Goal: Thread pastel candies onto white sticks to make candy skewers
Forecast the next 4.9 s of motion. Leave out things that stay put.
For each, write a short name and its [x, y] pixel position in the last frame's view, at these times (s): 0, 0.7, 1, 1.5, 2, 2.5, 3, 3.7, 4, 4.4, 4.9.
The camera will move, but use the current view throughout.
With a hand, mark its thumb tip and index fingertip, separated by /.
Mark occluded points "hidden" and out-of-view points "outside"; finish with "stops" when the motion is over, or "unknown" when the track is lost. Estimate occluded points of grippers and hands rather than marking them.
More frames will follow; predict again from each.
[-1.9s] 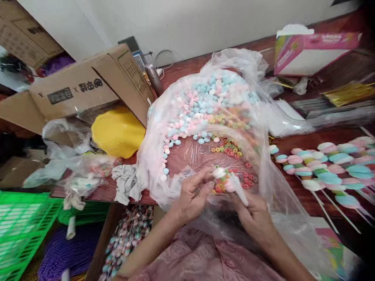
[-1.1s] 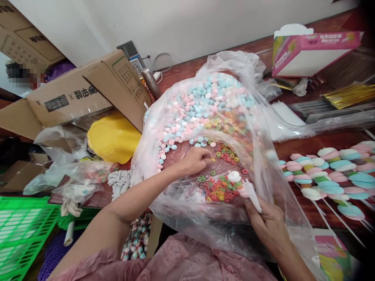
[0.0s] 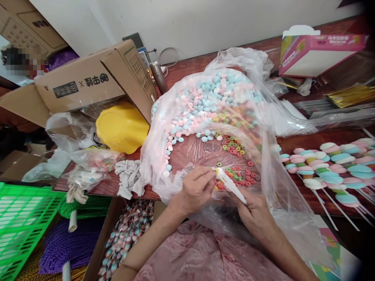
bundle of white sticks: [234, 189] [233, 195] [233, 199] [252, 191] [255, 192] [259, 191] [268, 190] [282, 188] [281, 189] [279, 188] [276, 189]
candy skewer with yellow ring: [224, 178] [217, 185] [219, 187] [236, 182] [243, 180] [244, 179] [250, 177] [259, 175] [258, 176] [257, 176] [254, 176]
yellow candy ring: [217, 170] [211, 180] [211, 181] [229, 175] [236, 175] [238, 173] [244, 171] [255, 168] [254, 168] [252, 168] [250, 169]
pink round candy: hidden hidden hidden hidden hidden hidden hidden [184, 166] [184, 165] [186, 159] [188, 157]
left hand: [215, 180]/[221, 178] [212, 177]/[208, 175] [214, 182]/[209, 180] [210, 180]/[213, 175] [166, 172]/[166, 160] [184, 159]/[187, 150] [167, 158]/[171, 159] [188, 157]/[188, 155] [182, 166]/[182, 168] [184, 160]/[184, 163] [185, 161]/[184, 165]
right hand: [233, 195]/[228, 200] [230, 198]/[226, 207] [228, 201]/[220, 206] [239, 201]/[237, 205] [253, 196]/[245, 192] [254, 196]/[248, 191] unknown

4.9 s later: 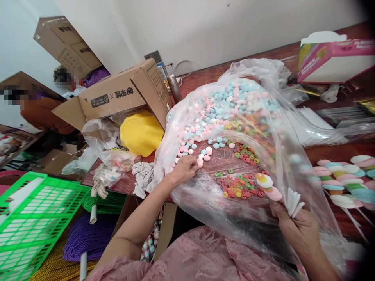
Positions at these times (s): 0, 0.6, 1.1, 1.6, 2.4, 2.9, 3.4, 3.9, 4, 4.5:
bundle of white sticks: [296, 203] [292, 203] [275, 205] [253, 220] [238, 214] [248, 218] [236, 204] [225, 210] [227, 206] [242, 213]
candy skewer with yellow ring: [271, 187] [267, 187] [257, 189] [234, 196] [230, 199] [228, 197] [221, 186] [222, 192] [211, 187] [216, 191]
yellow candy ring: [265, 179] [261, 179] [250, 183] [227, 191] [222, 193] [220, 191] [217, 183] hidden hidden hidden
pink round candy: [200, 162] [202, 164] [209, 172] [213, 183] [214, 190] [214, 185] [211, 178] [218, 184] [205, 179] [211, 182]
left hand: [197, 166]/[196, 170] [203, 164]/[203, 168] [213, 175]/[212, 173] [221, 192]/[215, 181] [217, 194]/[219, 190] [213, 190]/[219, 190] [214, 182]/[210, 168] [215, 181]/[219, 180] [204, 169]/[207, 175] [210, 165]/[213, 180]

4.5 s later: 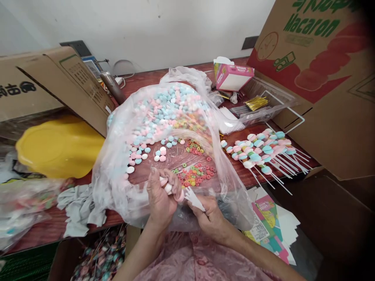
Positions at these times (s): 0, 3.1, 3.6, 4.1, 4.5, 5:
bundle of white sticks: [195, 200] [239, 180] [208, 190] [200, 199] [198, 202] [197, 201]
white skewer stick: hidden [216, 172] [188, 182] [181, 185] [186, 189] [181, 186]
white round candy: [130, 169] [129, 173] [162, 180] [159, 180] [167, 179] [167, 174]
left hand: [158, 166]/[165, 179] [130, 175]/[134, 179] [171, 184]/[165, 176] [171, 183]/[164, 178] [173, 182]/[173, 181] [173, 179]/[169, 170]
right hand: [191, 203]/[190, 216] [219, 180]/[217, 179] [201, 195]/[194, 194] [206, 200]/[189, 196] [209, 201]/[191, 196] [200, 201]/[183, 195]

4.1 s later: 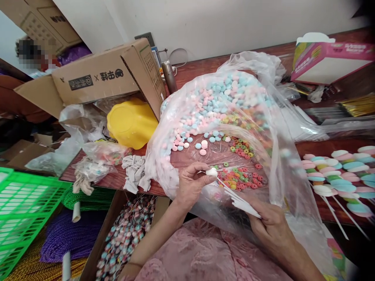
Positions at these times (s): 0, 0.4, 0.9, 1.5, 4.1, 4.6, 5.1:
bundle of white sticks: [244, 206] [240, 209] [241, 207] [238, 204] [292, 213] [256, 212] [247, 207]
white skewer stick: [226, 184] [229, 190] [226, 185] [227, 190] [267, 188] [236, 186] [237, 191]
white round candy: [212, 173] [217, 175] [217, 171] [223, 184] [269, 190] [244, 193] [242, 193]
green candy ring: hidden hidden hidden hidden [236, 169] [218, 173] [221, 180]
left hand: [219, 179]/[209, 172] [218, 179]/[218, 178] [219, 175]/[218, 165] [222, 195]/[233, 187] [237, 173]/[240, 166] [224, 180]/[220, 173] [220, 181]/[225, 179]
right hand: [251, 210]/[231, 198] [255, 213]/[232, 198] [243, 209]/[226, 195] [230, 205]/[222, 209] [272, 207]/[263, 195] [261, 213]/[245, 196] [264, 215]/[246, 200]

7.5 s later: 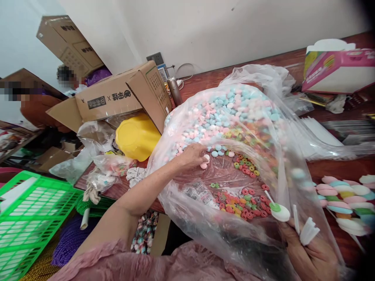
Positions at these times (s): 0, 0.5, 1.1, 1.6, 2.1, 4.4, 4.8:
bundle of white sticks: [308, 231] [302, 230] [292, 227] [270, 256] [258, 248] [317, 220] [297, 223]
white skewer stick: [276, 207] [274, 207] [269, 208] [245, 220] [234, 222] [283, 201] [272, 203]
white round candy: [281, 213] [278, 213] [273, 211] [252, 226] [243, 226] [285, 208] [276, 210]
green candy ring: [275, 207] [273, 207] [268, 206] [243, 220] [235, 220] [282, 202] [271, 204]
pink round candy: [206, 158] hidden hidden [219, 201] [214, 205] [281, 194] [268, 196]
left hand: [206, 161]/[206, 161] [208, 165]/[207, 170] [204, 175]/[212, 175] [224, 207]/[217, 187] [221, 213]/[213, 199] [244, 174]/[250, 179] [250, 171]/[255, 173]
right hand: [280, 225]/[275, 219] [277, 224]/[271, 216] [276, 224]/[269, 218] [266, 247]/[249, 229] [258, 246]/[240, 232] [282, 218]/[273, 222] [277, 221]/[269, 218]

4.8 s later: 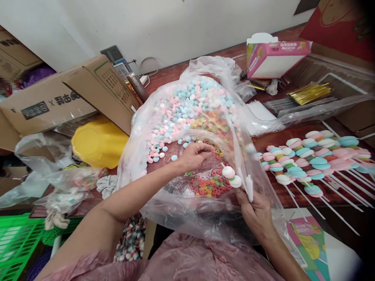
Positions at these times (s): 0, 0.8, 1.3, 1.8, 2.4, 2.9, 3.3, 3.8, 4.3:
bundle of white sticks: [250, 188] [219, 196] [215, 203] [214, 203] [225, 204] [243, 190] [242, 193] [239, 193] [236, 195]
white skewer stick: [232, 177] [201, 192] [198, 193] [199, 193] [207, 196] [227, 178] [227, 180] [226, 181] [223, 182]
white round candy: [236, 182] [209, 193] [206, 195] [209, 194] [214, 196] [230, 183] [231, 184] [230, 184] [227, 185]
green candy ring: [232, 178] [205, 190] hidden hidden hidden [228, 179] hidden hidden hidden
pink round candy: [229, 173] [200, 185] [200, 186] [201, 188] [204, 193] [224, 175] [224, 177] [223, 178] [220, 179]
red candy ring: [212, 151] [185, 182] [182, 186] [186, 189] [196, 191] [221, 172] [220, 174] [219, 175] [216, 176]
left hand: [213, 155]/[217, 155] [182, 182]/[185, 180] [181, 187]/[180, 182] [185, 188]/[185, 182] [201, 199]/[200, 192] [173, 157]/[172, 162] [173, 160]/[177, 161] [173, 169]/[173, 173] [173, 165]/[175, 168]
right hand: [237, 191]/[232, 190] [212, 202]/[206, 202] [212, 205]/[206, 207] [220, 209]/[207, 202] [219, 206]/[212, 206] [233, 194]/[231, 192] [233, 195]/[230, 194] [233, 195]/[229, 191] [234, 195]/[227, 190]

